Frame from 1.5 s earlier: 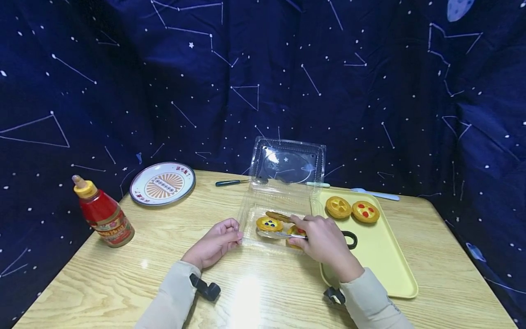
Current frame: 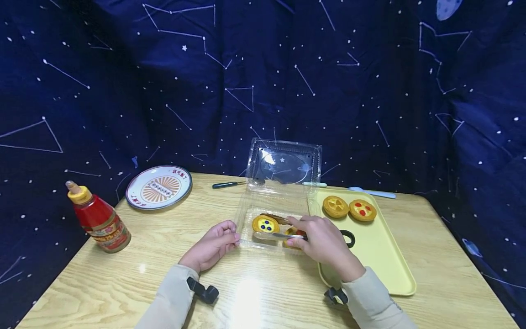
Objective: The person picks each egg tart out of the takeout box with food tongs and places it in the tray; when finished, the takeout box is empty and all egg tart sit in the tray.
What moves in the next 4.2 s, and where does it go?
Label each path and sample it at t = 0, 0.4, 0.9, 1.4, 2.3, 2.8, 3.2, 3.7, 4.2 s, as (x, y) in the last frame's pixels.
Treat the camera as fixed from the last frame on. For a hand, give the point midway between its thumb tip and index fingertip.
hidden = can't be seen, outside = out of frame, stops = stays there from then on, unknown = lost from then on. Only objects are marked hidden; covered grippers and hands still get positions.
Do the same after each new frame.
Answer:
metal food tongs with black handle: (300, 231) (308, 232) (334, 235) (373, 238) (383, 244) (382, 246) (383, 242) (367, 238) (346, 235)
egg tart with blueberries: (265, 226) (271, 223) (295, 220) (330, 220) (341, 231) stops
right hand: (292, 230) (300, 228) (325, 229) (360, 231) (370, 238) (369, 239) (369, 235) (352, 231) (333, 230)

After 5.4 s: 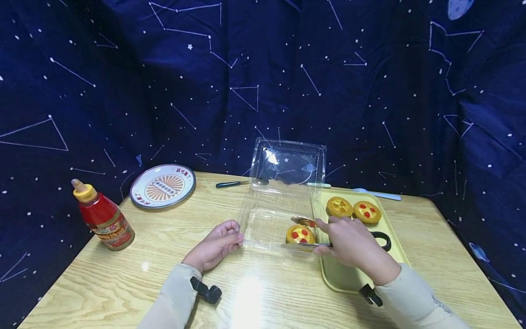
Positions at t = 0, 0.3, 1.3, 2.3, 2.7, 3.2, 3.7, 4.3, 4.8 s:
metal food tongs with black handle: (335, 238) (332, 237) (342, 235) (411, 249) (420, 256) (418, 259) (418, 259) (428, 253) (439, 251)
egg tart with red berries: (301, 237) (301, 236) (308, 224) (371, 229) (379, 234) (378, 239) stops
right hand: (320, 237) (317, 237) (330, 230) (394, 237) (404, 242) (402, 246) (405, 245) (417, 237) (431, 226)

